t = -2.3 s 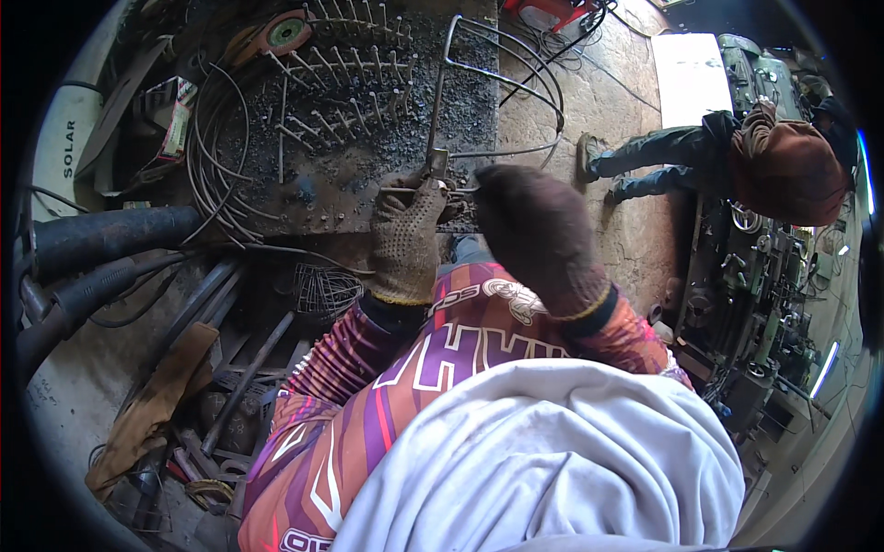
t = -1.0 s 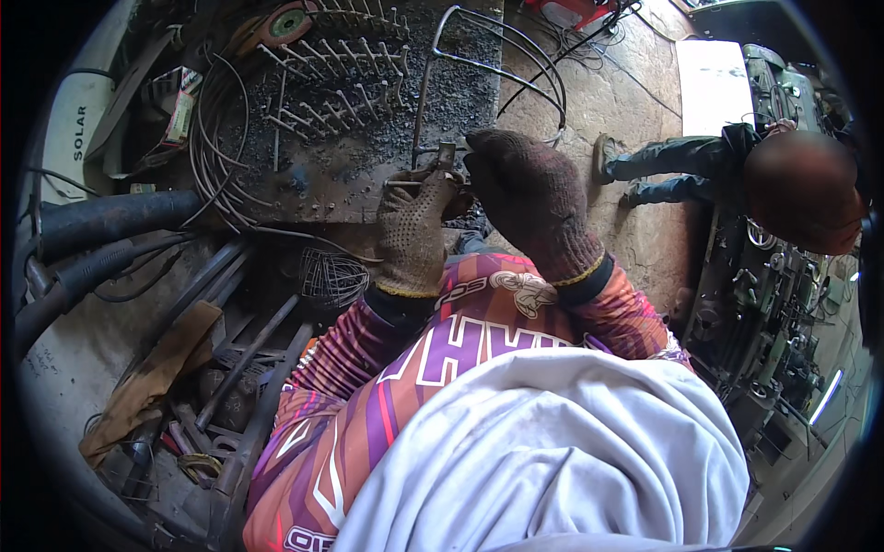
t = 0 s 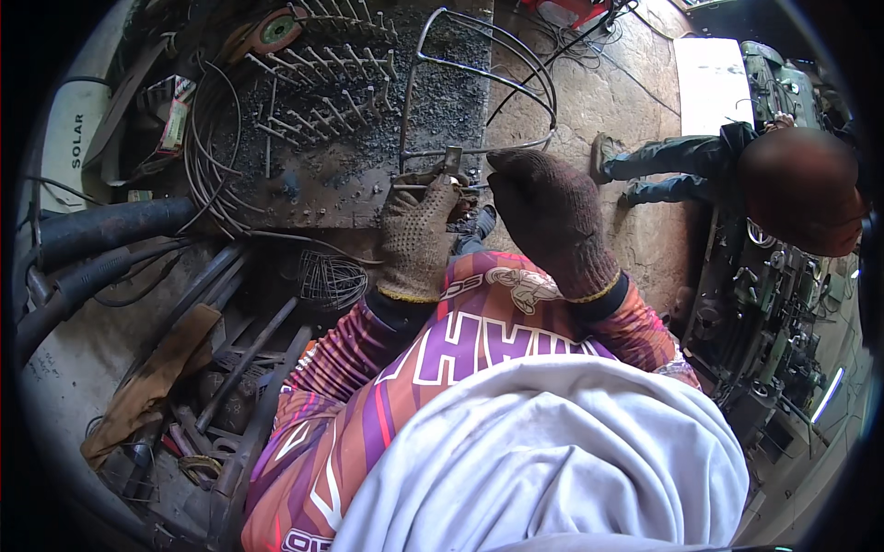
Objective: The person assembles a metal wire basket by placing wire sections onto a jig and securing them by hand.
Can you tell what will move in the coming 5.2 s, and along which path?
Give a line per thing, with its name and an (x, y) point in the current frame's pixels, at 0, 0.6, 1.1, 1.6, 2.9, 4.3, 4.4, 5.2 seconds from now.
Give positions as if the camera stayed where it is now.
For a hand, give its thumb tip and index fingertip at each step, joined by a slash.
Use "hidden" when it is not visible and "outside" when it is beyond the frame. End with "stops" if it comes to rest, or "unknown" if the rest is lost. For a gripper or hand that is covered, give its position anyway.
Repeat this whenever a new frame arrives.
small metal caliper: (452, 164) (453, 164) (452, 169) (467, 166) (478, 169) (484, 162) (484, 162) (493, 161)
left hand: (452, 183)/(463, 180) (458, 179)/(463, 173) (447, 189)/(454, 182) (463, 183)/(472, 177) (475, 185)/(483, 183) (485, 194)/(496, 171) (488, 192)/(497, 171) (494, 181)/(503, 178)
right hand: (499, 180)/(495, 164) (475, 173)/(476, 163) (496, 199)/(499, 188) (518, 182)/(515, 169) (533, 173)/(527, 159) (512, 173)/(506, 157) (512, 174)/(505, 157) (542, 177)/(539, 162)

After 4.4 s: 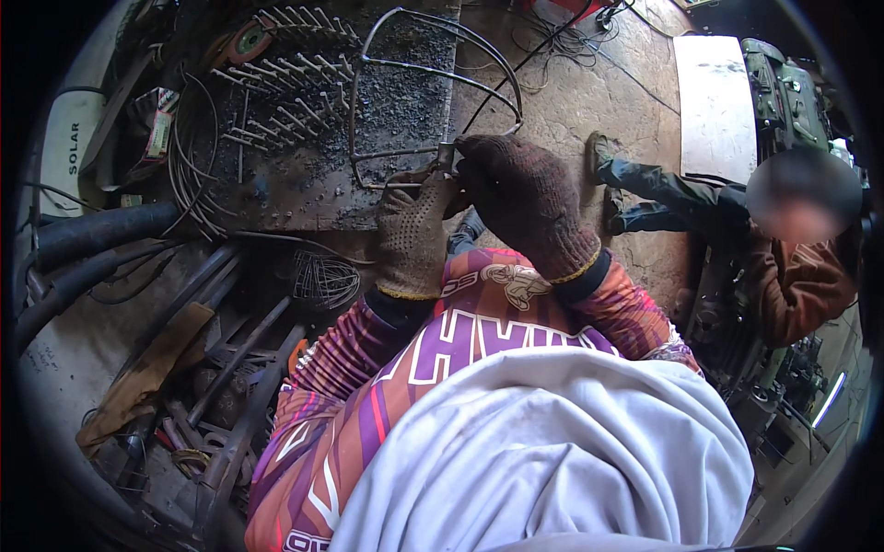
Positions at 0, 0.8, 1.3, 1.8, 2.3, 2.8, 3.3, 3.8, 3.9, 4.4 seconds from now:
small metal caliper: (445, 160) (457, 159) (456, 159) (457, 158) (473, 165) (467, 156) (468, 157) (475, 165) (478, 164) (471, 158)
left hand: (449, 191)/(458, 169) (457, 179)/(469, 176) (454, 179)/(465, 175) (461, 187)/(466, 172) (472, 182)/(477, 179) (483, 179)/(478, 173) (481, 183)/(476, 166) (472, 179)/(479, 176) (475, 178)/(480, 174) (469, 168)/(468, 162)
right hand: (471, 171)/(464, 154) (506, 173)/(502, 157) (495, 165)/(491, 153) (479, 174)/(476, 157) (519, 169)/(515, 152) (510, 165)/(507, 150) (498, 164)/(493, 149) (523, 183)/(517, 171) (524, 177)/(519, 166) (520, 170)/(516, 160)

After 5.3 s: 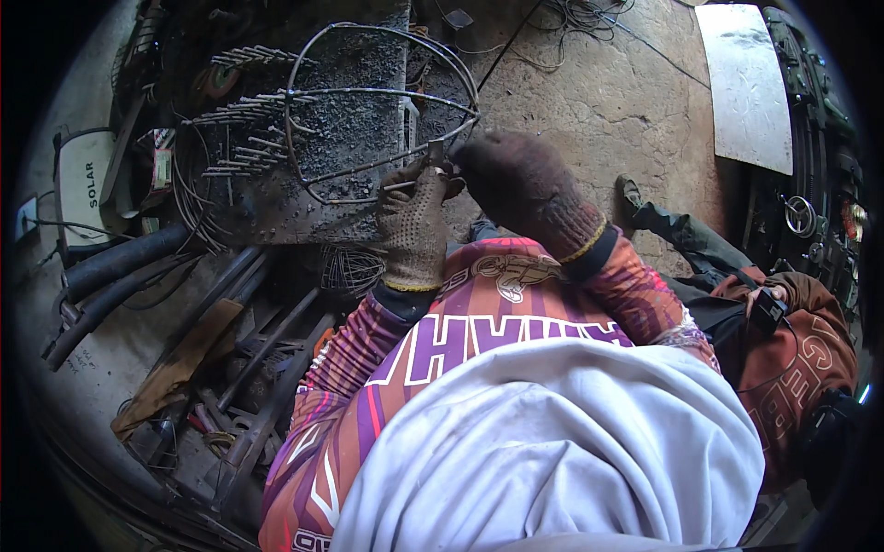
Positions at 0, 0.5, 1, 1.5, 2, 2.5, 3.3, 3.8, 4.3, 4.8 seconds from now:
small metal caliper: (435, 159) (444, 155) (440, 151) (441, 151) (441, 180) (387, 212) (400, 214) (403, 212) stops
small piece of white chalk: (475, 144) (482, 143) (471, 138) (450, 130) (474, 147) (449, 127) (443, 133) (452, 132) (443, 134) (433, 136)
left hand: (433, 170)/(438, 160) (442, 167)/(444, 160) (438, 163)/(444, 160) (442, 161)/(446, 155) (436, 194)/(433, 185) (380, 221)/(370, 214) (395, 228)/(389, 220) (396, 228)/(391, 221) (403, 230)/(394, 224) (406, 231)/(395, 226)
right hand: (470, 176)/(460, 161) (500, 164)/(492, 152) (491, 158)/(483, 146) (468, 153)/(462, 137) (489, 169)/(484, 159) (466, 148)/(461, 136) (461, 152)/(452, 133) (474, 152)/(463, 136) (449, 156)/(438, 138) (457, 154)/(445, 137)

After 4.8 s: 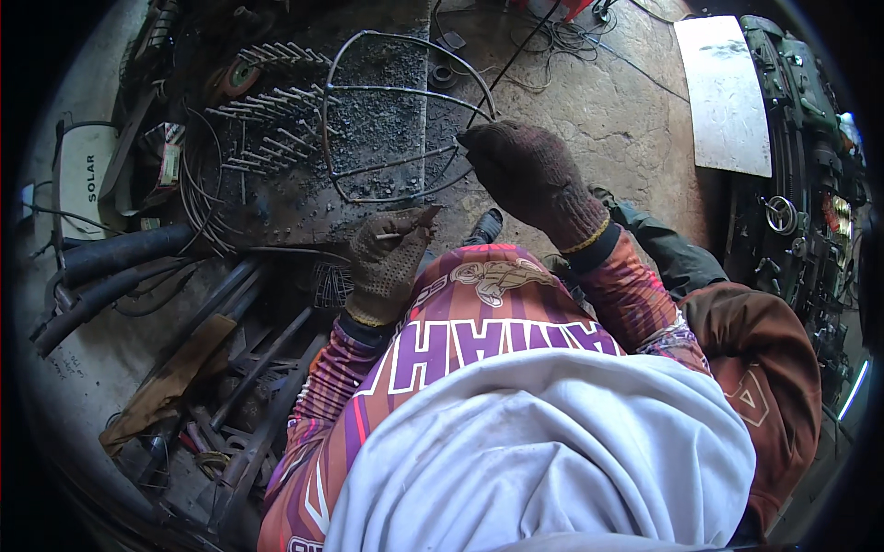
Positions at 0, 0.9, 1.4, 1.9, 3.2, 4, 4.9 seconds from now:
small metal caliper: (425, 218) (404, 216) (410, 219) (417, 217) (397, 225) stops
left hand: (423, 233)/(414, 228) (397, 233)/(393, 223) (400, 234)/(398, 229) (414, 235)/(423, 218) (394, 240)/(405, 225) stops
right hand: (478, 158)/(467, 142) (464, 165)/(454, 149) (471, 164)/(460, 147) (437, 229)/(428, 217) (449, 162)/(448, 149) (452, 171)/(452, 156) (435, 168)/(434, 154)

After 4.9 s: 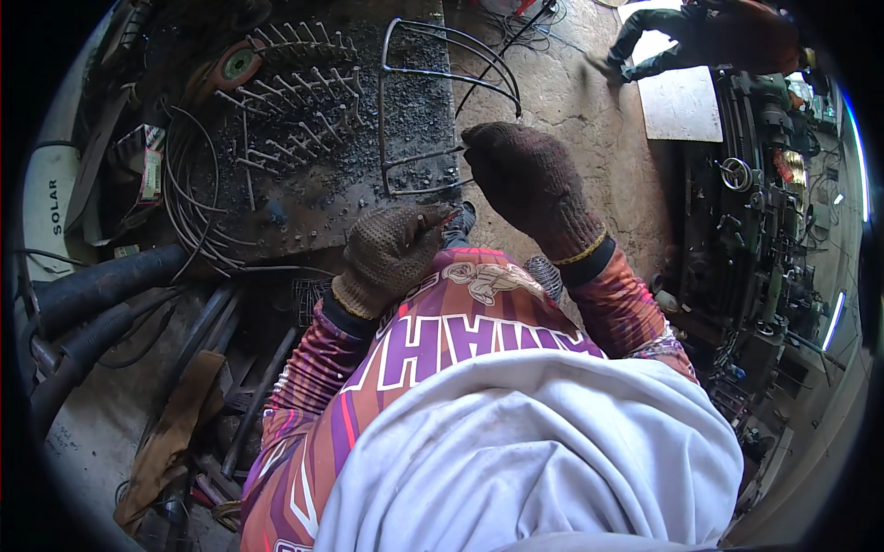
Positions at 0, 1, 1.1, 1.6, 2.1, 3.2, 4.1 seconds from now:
right hand: (476, 157)/(471, 144) (480, 166)/(476, 154) (477, 165)/(474, 152) (460, 165)/(456, 149) (461, 163)/(458, 150) (443, 166)/(444, 154) (443, 165)/(440, 151)

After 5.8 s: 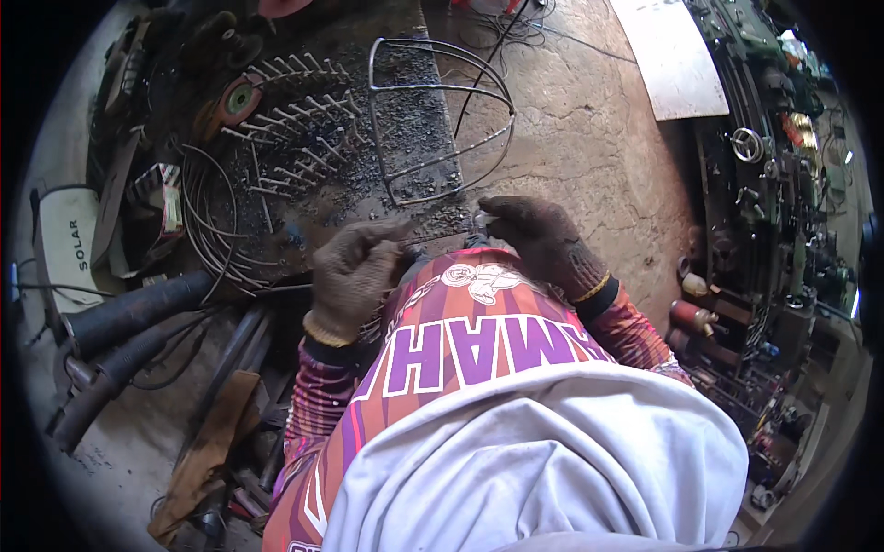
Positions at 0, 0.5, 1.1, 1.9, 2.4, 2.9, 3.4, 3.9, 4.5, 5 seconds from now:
small metal caliper: (396, 230) (326, 221) (326, 215) (393, 244) (324, 198) hidden hidden hidden hidden hidden
large orange angle grinder with red disc: hidden outside outside outside outside outside outside outside outside (358, 6)
left hand: (396, 243)/(402, 222) (321, 221)/(316, 203) (318, 216)/(299, 198) (396, 251)/(400, 228) (323, 204)/(306, 200) (311, 213)/(291, 216) (341, 230)/(317, 234) (353, 247)/(330, 245) (459, 305)/(444, 307) (532, 224)/(521, 220)
right hand: (492, 231)/(482, 211) (506, 183)/(502, 170) (510, 201)/(509, 187) (416, 259)/(400, 238) (480, 220)/(469, 192) (576, 148)/(569, 133) (572, 118)/(559, 106) (540, 52)/(530, 46) outside (462, 3)/(432, 7)

